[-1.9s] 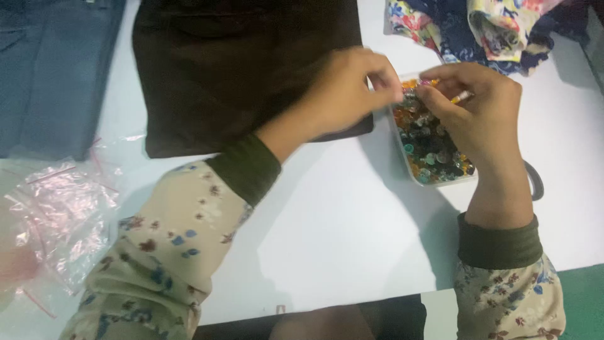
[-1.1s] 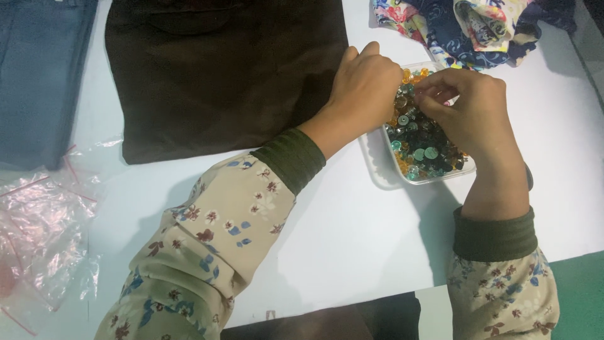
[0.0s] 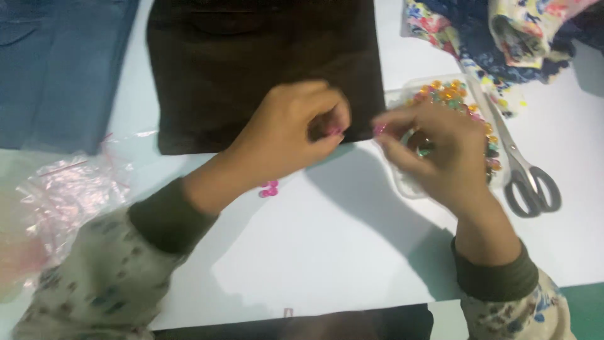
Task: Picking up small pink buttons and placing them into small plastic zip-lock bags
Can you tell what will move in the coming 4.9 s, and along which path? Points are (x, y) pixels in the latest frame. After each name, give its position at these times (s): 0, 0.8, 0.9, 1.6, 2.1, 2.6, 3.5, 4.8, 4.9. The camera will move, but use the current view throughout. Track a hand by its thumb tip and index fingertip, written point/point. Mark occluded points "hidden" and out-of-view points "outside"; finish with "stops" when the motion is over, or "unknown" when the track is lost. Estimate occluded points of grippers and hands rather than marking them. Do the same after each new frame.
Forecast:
small clear zip-lock bag: hidden hidden hidden hidden (53, 284) (32, 294) (148, 170) (214, 185) (215, 187)
small pink button: (379, 128) (278, 204) stops
small pink button: (335, 130) (272, 207) stops
left hand: (333, 132)/(333, 133) (257, 213)/(250, 210) (257, 212)/(250, 209) (83, 248)/(68, 237) (56, 302)/(39, 281) (55, 285)/(28, 277) (138, 166)/(142, 157) (228, 173)/(212, 178) (234, 183)/(213, 181)
right hand: (380, 132)/(376, 125) (279, 210)/(269, 200) (278, 210)/(269, 199) (131, 272)/(116, 270) (68, 290)/(55, 259) (68, 270)/(71, 264) (206, 191)/(202, 196) (227, 176)/(226, 173) (233, 178)/(227, 175)

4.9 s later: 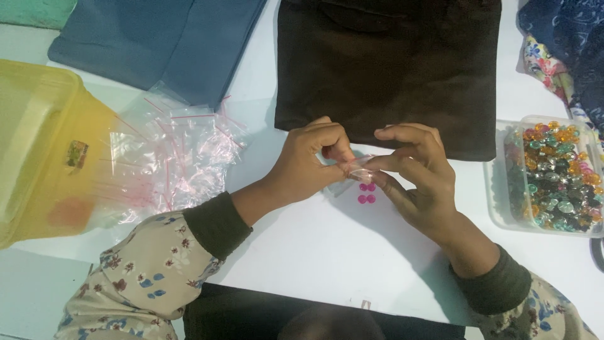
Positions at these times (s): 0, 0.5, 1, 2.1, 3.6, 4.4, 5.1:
small clear zip-lock bag: (351, 172) (345, 178) (344, 177) (338, 164) (339, 158) (340, 166) (343, 168)
small pink button: (371, 187) (371, 187) (371, 187) (371, 187) hidden (373, 184) (386, 188)
left hand: (363, 172)/(345, 166) (371, 193)/(371, 148) (368, 198)/(373, 151) (358, 194)/(359, 151) (364, 183)/(356, 136) (369, 188)/(362, 143) (369, 192)/(363, 145)
right hand: (369, 167)/(368, 163) (356, 183)/(369, 174) (368, 177)/(370, 175) (377, 205)/(373, 195) (368, 198)/(367, 195) (376, 190)/(375, 179) (383, 195)/(385, 182)

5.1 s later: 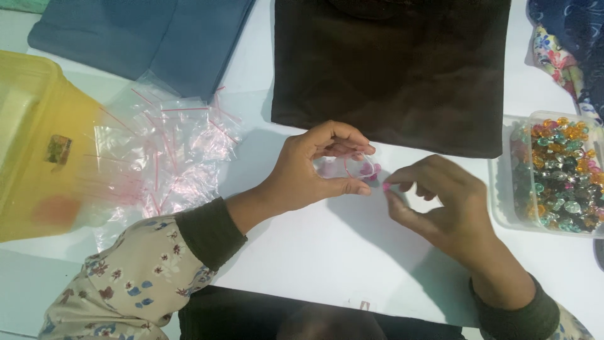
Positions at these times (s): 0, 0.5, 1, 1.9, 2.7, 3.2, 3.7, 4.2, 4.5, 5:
small clear zip-lock bag: (343, 167) (349, 170) (342, 166) (344, 164) (346, 168) (343, 161) (342, 164) (355, 179) (346, 164) (344, 163)
left hand: (371, 193)/(364, 143) (372, 198)/(366, 149) (370, 190)/(363, 142) (373, 187)/(364, 140) (372, 194)/(363, 145) (368, 184)/(356, 138) (372, 187)/(361, 135) (380, 205)/(378, 155) (374, 189)/(362, 136) (372, 187)/(362, 136)
right hand: (385, 195)/(387, 181) (397, 175)/(395, 168) (371, 193)/(370, 184) (395, 171)/(391, 163) (402, 175)/(408, 171) (387, 173)/(378, 162) (372, 184)/(372, 175) (384, 188)/(386, 173) (388, 169)/(389, 153) (381, 175)/(387, 168)

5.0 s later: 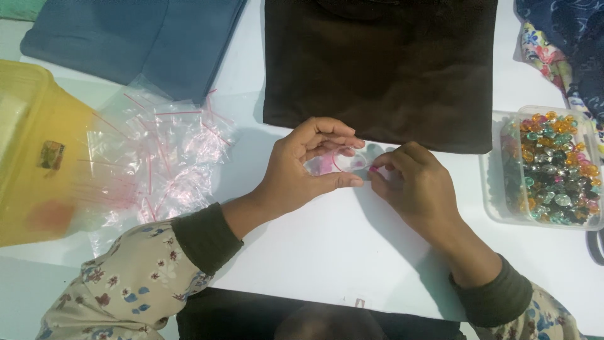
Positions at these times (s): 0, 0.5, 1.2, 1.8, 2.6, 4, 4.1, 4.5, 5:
small clear zip-lock bag: (335, 161) (347, 178) (337, 154) (346, 173) (367, 179) outside (15, 200) hidden hidden
left hand: (363, 185)/(351, 134) (372, 203)/(366, 148) (358, 172)/(344, 123) (368, 196)/(364, 143) (362, 203)/(376, 174) outside outside outside outside
right hand: (374, 174)/(380, 166) (384, 175)/(387, 160) (364, 175)/(362, 168) (378, 184)/(367, 173) (391, 169)/(398, 154) outside outside (47, 216)/(30, 185) (54, 207)/(36, 201)

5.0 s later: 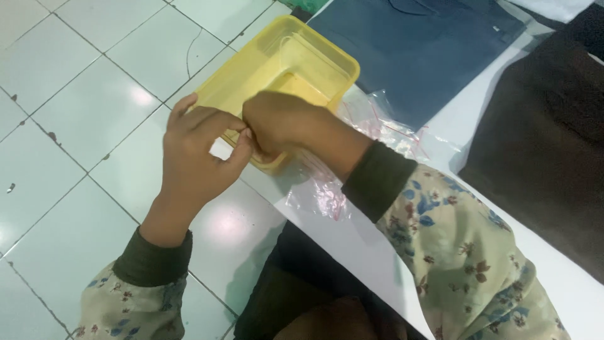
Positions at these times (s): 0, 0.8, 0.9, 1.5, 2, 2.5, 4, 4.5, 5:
small pink button: hidden hidden hidden hidden hidden hidden outside outside (490, 225)
small pink button: hidden hidden hidden hidden hidden hidden outside outside (501, 235)
left hand: (244, 133)/(241, 132) (553, 257)/(579, 242) (602, 284)/outside outside outside outside outside outside (511, 236)/(529, 234)
right hand: (276, 152)/(265, 140) (580, 248)/(586, 248) outside outside outside outside outside outside (537, 250)/(546, 244)

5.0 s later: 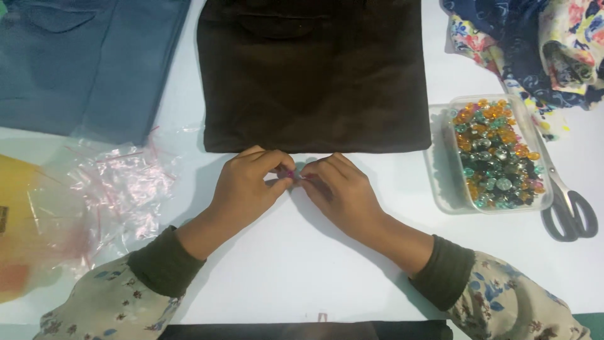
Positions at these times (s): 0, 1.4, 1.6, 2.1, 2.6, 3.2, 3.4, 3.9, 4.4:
small pink button: (300, 178) (297, 164) (297, 164) (297, 164) (297, 164) (297, 164) (297, 164) (297, 164) hidden
left hand: (289, 181)/(291, 172) (492, 131)/(505, 127) (502, 125)/(500, 130) (510, 128)/(517, 110) (511, 132)/(511, 114) (500, 118)/(506, 118) (502, 125)/(503, 128) (500, 125)/(507, 127) (511, 121)/(515, 119)
right hand: (306, 181)/(303, 173) (544, 131)/(535, 124) (536, 141)/(524, 129) (531, 143)/(516, 133) (529, 145)/(518, 134) (525, 148)/(519, 140) (523, 150)/(515, 140) (524, 150)/(513, 138) (513, 152)/(519, 142)

